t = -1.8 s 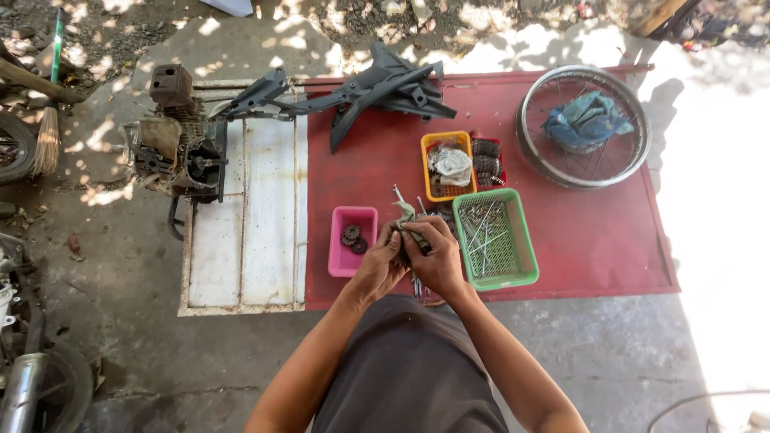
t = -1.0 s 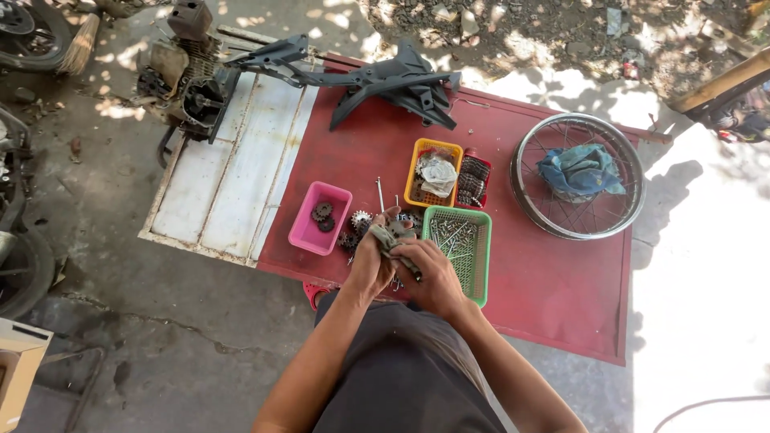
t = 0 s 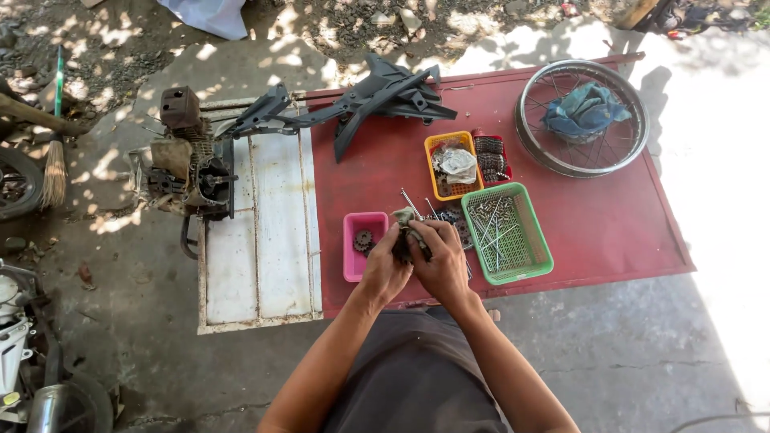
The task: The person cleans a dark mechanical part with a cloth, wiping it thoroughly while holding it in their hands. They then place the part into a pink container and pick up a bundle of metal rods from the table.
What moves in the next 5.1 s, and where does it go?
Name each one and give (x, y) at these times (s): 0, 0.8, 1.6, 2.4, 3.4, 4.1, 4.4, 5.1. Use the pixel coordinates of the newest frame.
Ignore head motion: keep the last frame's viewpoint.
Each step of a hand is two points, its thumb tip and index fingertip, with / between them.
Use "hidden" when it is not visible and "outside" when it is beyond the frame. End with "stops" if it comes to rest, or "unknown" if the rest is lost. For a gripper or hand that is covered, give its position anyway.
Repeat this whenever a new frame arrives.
grey-green cloth rag: (410, 227) (431, 217) (487, 220) (450, 215) (413, 215) (462, 216) (486, 202) (446, 216)
dark metal sprocket: (402, 244) (420, 239) (471, 239) (439, 234) (405, 233) (447, 234) (473, 228) (436, 236)
left hand: (395, 222)/(409, 221) (407, 214)/(427, 211) (448, 212)/(474, 207) (415, 206)/(439, 199) (382, 197)/(406, 195) (415, 193)/(438, 188) (455, 209)/(480, 204) (406, 202)/(435, 197)
right hand: (409, 237)/(410, 223) (429, 225)/(428, 218) (485, 234)/(480, 224) (447, 234)/(444, 224) (406, 229)/(404, 220) (460, 235)/(457, 226) (485, 208)/(482, 198) (446, 239)/(441, 227)

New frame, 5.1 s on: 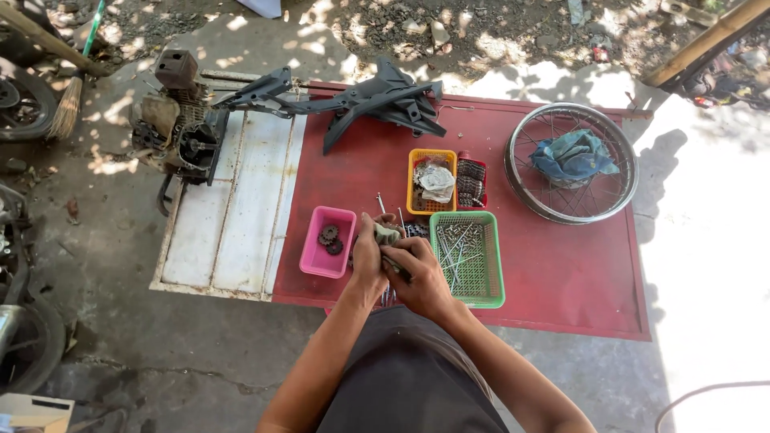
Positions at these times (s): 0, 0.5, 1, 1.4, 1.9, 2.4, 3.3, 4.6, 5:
grey-green cloth rag: (387, 238) (347, 239) (356, 232) (388, 228) (401, 230) (385, 223) (365, 230) (393, 225) (363, 220)
dark metal sprocket: (385, 255) (355, 248) (359, 244) (374, 228) (389, 234) (363, 236) (340, 232) stops
dark metal sprocket: hidden hidden hidden hidden hidden hidden (305, 247) (380, 222) (362, 220)
left hand: (359, 215)/(390, 217) (334, 204)/(364, 223) (353, 208)/(371, 219) (367, 219)/(378, 205) (383, 228)/(390, 208) (355, 224)/(359, 217) (309, 249)/(309, 240) (372, 217)/(382, 199) (352, 216)/(370, 201)
right hand: (382, 260)/(379, 247) (339, 266)/(339, 228) (349, 254)/(346, 232) (381, 237)/(386, 226) (397, 242)/(397, 232) (376, 231)/(383, 214) (354, 231)/(365, 227) (377, 230)/(388, 212) (366, 230)/(364, 199)

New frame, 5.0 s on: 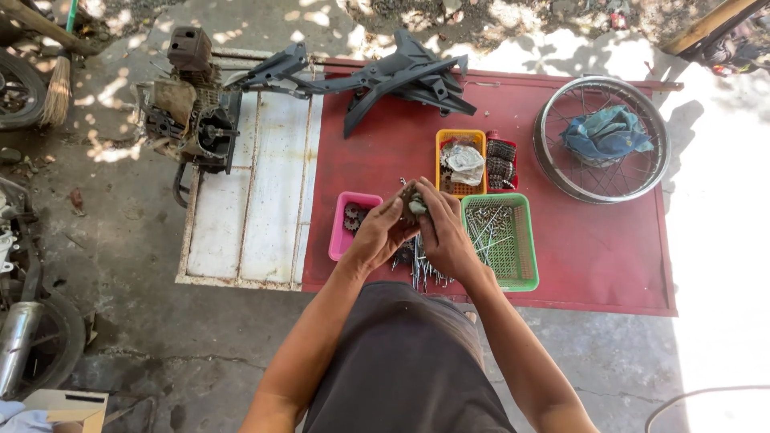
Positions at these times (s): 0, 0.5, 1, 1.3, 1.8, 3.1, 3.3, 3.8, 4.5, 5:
grey-green cloth rag: (417, 206) (432, 205) (456, 212) (451, 211) (429, 239) (495, 245) (483, 245) (443, 234) (445, 238) (479, 235)
dark metal sprocket: (408, 204) (422, 211) (440, 217) (434, 216) (412, 236) (475, 253) (463, 251) (425, 243) (427, 240) (462, 234)
left hand: (399, 201)/(413, 184) (424, 207)/(421, 175) (433, 215)/(438, 188) (423, 222)/(430, 196) (406, 229)/(419, 206) (473, 249)/(471, 229) (463, 244)/(465, 227) (423, 240)/(432, 225) (422, 227)/(433, 213) (457, 227)/(458, 207)
right hand: (422, 216)/(418, 183) (431, 209)/(427, 189) (445, 211)/(447, 197) (439, 204)/(440, 196) (421, 228)/(421, 228) (481, 243)/(480, 239) (464, 245)/(464, 241) (437, 224)/(436, 228) (434, 229)/(437, 233) (465, 234)/(466, 232)

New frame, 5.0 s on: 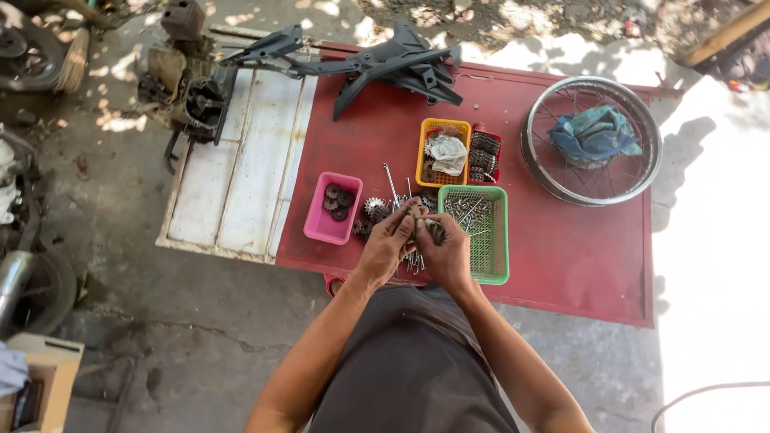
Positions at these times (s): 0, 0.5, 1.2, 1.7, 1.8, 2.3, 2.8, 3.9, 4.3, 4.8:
grey-green cloth rag: (430, 227) (433, 238) (371, 226) (357, 235) (355, 240) (413, 229) (413, 230) (366, 231) (378, 238) (422, 237)
dark metal sprocket: (415, 225) (416, 245) (364, 217) (354, 226) (354, 224) (398, 234) (402, 244) (356, 232) (371, 238) (407, 248)
left hand: (409, 217)/(416, 198) (411, 235)/(414, 216) (360, 208)/(374, 196) (352, 216)/(371, 209) (349, 209)/(366, 202) (402, 232)/(407, 217) (402, 244)/(409, 235) (348, 227)/(364, 215) (369, 230)/(384, 223) (405, 246)/(415, 237)
right hand: (416, 225)/(417, 223) (416, 235)/(415, 231) (357, 227)/(362, 212) (345, 228)/(351, 216) (342, 234)/(346, 223) (407, 225)/(408, 214) (405, 231)/(401, 225) (361, 228)/(368, 222) (368, 231)/(374, 228) (410, 236)/(412, 228)

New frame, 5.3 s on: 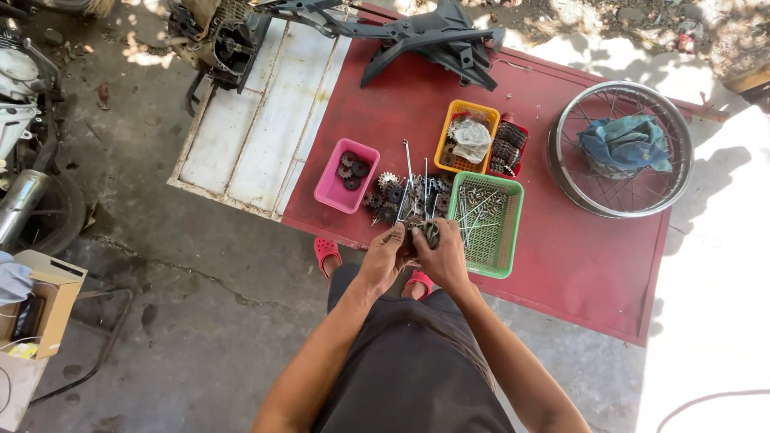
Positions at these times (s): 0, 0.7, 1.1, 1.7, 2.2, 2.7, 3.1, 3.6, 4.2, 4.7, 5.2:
grey-green cloth rag: (426, 233) (355, 199) (378, 245) (405, 250) (411, 213) (410, 214) (402, 226) (392, 237) (395, 236) stops
dark metal sprocket: (408, 242) (335, 192) (333, 174) stops
bundle of metal spokes: (413, 201) (413, 201) (413, 201) (413, 201) (413, 201) (413, 201) (382, 187) stops
left hand: (401, 227)/(414, 227) (334, 199)/(334, 192) (334, 227)/(335, 228) (371, 225)/(373, 225) (391, 202)/(390, 204) (396, 196)/(395, 198) (379, 237)/(379, 241) (376, 239)/(377, 247) (382, 249)/(379, 250) (385, 244)/(381, 249) (373, 238)/(375, 249)
right hand: (414, 234)/(424, 228) (335, 194)/(348, 199) (369, 244)/(376, 240) (399, 249)/(399, 247) (407, 211)/(409, 208) (409, 211)/(414, 218) (397, 219)/(397, 226) (386, 234)/(391, 238) (392, 234)/(396, 240) stops

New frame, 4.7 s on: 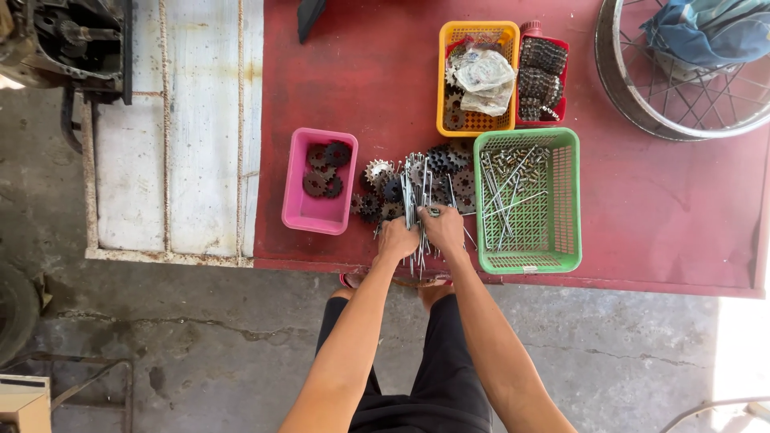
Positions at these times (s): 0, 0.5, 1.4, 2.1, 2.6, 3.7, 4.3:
grey-green cloth rag: (432, 212) (433, 211) (408, 253) (453, 208) (523, 209) (496, 252) (602, 249)
bundle of metal spokes: (411, 207) (404, 203) (393, 241) (484, 294) hidden hidden hidden
left hand: (415, 227)/(410, 230) (396, 224)/(403, 235) (393, 248)/(401, 256) (415, 229)/(415, 251) (447, 171)/(464, 182) (442, 245)/(451, 262) (499, 264)/(513, 290)
right hand: (420, 210)/(423, 212) (421, 209)/(426, 212) (393, 212)/(394, 221) (434, 190)/(426, 211) (486, 197)/(487, 191) (468, 218)/(447, 252) (579, 235)/(561, 226)

